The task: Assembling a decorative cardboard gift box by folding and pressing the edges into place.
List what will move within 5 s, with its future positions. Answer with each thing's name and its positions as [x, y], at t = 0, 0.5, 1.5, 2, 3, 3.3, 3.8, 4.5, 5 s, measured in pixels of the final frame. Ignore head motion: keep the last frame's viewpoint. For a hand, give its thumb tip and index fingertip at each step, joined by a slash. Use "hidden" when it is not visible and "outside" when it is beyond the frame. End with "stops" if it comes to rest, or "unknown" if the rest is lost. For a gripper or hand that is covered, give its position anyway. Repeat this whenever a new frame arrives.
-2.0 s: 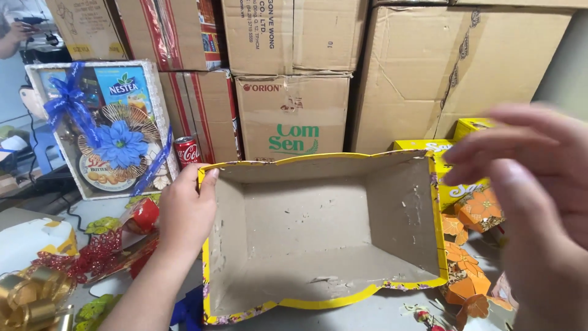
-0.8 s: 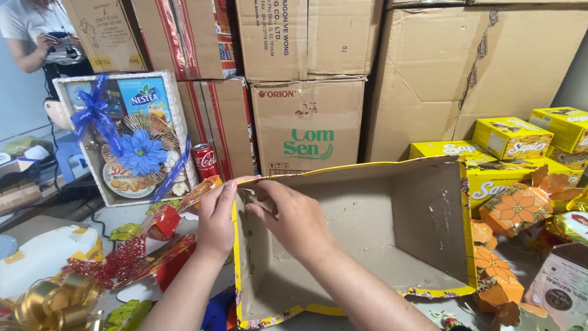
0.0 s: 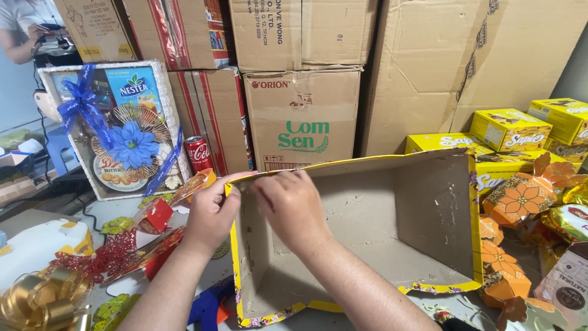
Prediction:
yellow-edged cardboard gift box: [354, 235] [354, 235] [347, 237] [351, 247] stops
left hand: [234, 194]/[247, 174] [233, 189]/[247, 174] [235, 184]/[249, 174] [240, 196]/[252, 190] [242, 197]/[261, 185] stops
right hand: [259, 188]/[257, 186] [285, 199]/[283, 200] [351, 295]/[336, 268] [344, 294]/[337, 288] [349, 283]/[345, 288] [359, 286]/[352, 286] [363, 281]/[358, 290] [379, 286]/[358, 290] [370, 287]/[359, 283]

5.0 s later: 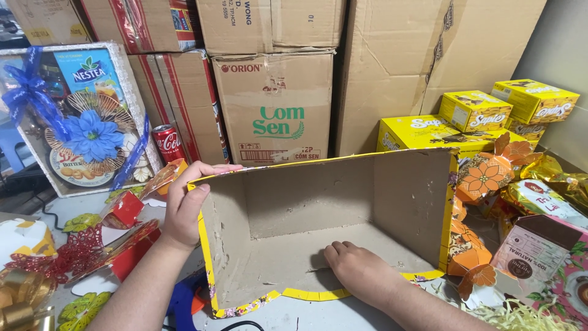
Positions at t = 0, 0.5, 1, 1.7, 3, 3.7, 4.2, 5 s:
right hand: [345, 266]/[334, 264] [331, 256]/[329, 262] [322, 269]/[316, 267] [324, 269]/[324, 269] [295, 294]/[286, 286] [281, 283]/[280, 290] [272, 302]/[276, 292] [231, 261]/[232, 260]

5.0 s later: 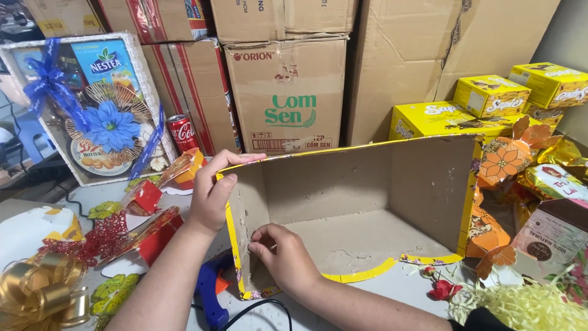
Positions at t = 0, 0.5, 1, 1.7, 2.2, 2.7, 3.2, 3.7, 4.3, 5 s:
right hand: [251, 244]/[252, 243] [257, 246]/[256, 250] [253, 248]/[253, 252] [253, 248]/[253, 255] [256, 248]/[258, 253] [255, 251]/[258, 257] [250, 255]/[252, 258] [251, 254]/[252, 256] [259, 264]/[258, 267] [251, 252]/[257, 252]

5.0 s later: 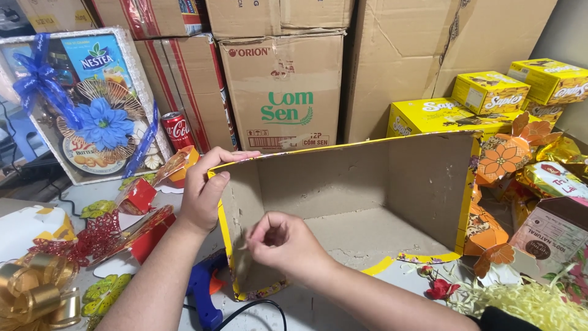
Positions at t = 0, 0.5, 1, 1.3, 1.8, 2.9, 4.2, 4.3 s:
left hand: [229, 172]/[247, 161] [228, 174]/[249, 160] [230, 177]/[251, 160] [231, 176]/[251, 161] [230, 176]/[251, 162] [230, 176]/[250, 163] [237, 181]/[255, 165] [237, 183]/[256, 166]
right hand: [245, 252]/[251, 251] [217, 292]/[217, 293] [249, 248]/[232, 217] [249, 246]/[234, 214] [266, 247]/[241, 215] [268, 249]/[239, 220] [244, 229]/[245, 227] [244, 228]/[246, 228]

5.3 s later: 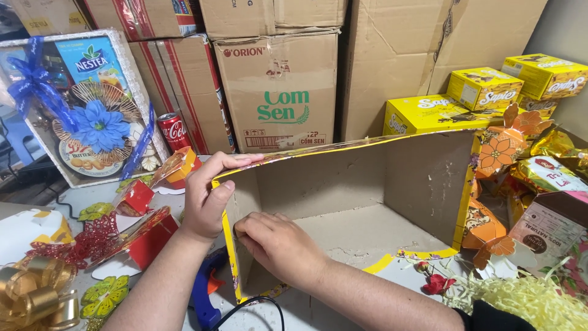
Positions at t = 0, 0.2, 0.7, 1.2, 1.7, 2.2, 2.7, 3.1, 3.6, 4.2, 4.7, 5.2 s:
right hand: [244, 237]/[241, 235] [244, 239]/[241, 239] [252, 243]/[247, 248] [239, 245]/[238, 242] [247, 253]/[247, 256] [253, 225]/[249, 227] [240, 244]/[244, 248] [238, 245]/[241, 251] [240, 249]/[243, 261] [252, 242]/[249, 240] [246, 235]/[247, 238] [246, 258]/[259, 257]

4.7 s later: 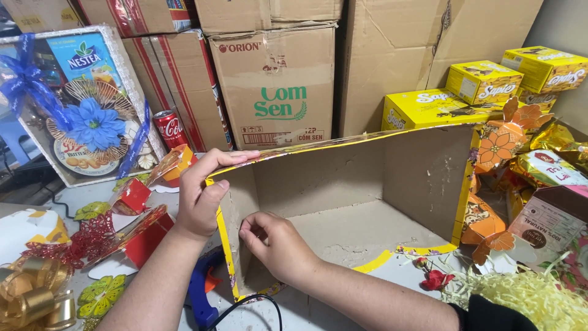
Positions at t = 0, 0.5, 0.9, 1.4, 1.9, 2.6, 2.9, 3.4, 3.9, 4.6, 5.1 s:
yellow-edged cardboard gift box: [344, 206] [340, 205] [335, 205] [336, 205] [336, 206] [336, 206] [336, 204] [334, 221] [336, 223] [334, 223] [327, 220]
left hand: [227, 185]/[245, 164] [223, 183]/[242, 163] [220, 176]/[241, 163] [222, 176]/[243, 162] [222, 176]/[243, 163] [223, 175]/[244, 162] [222, 181]/[240, 164] [230, 219]/[253, 196] [231, 239]/[259, 210] [226, 234]/[253, 208] [214, 224]/[243, 200]
right hand: [243, 232]/[244, 236] [244, 255]/[256, 254] [340, 168]/[336, 154] [347, 168]/[348, 164] [349, 171]/[352, 171] [336, 169]/[335, 167] [235, 296]/[233, 306] [284, 201]/[267, 173] [275, 205]/[258, 185] [272, 197]/[247, 177] [254, 192]/[250, 187]

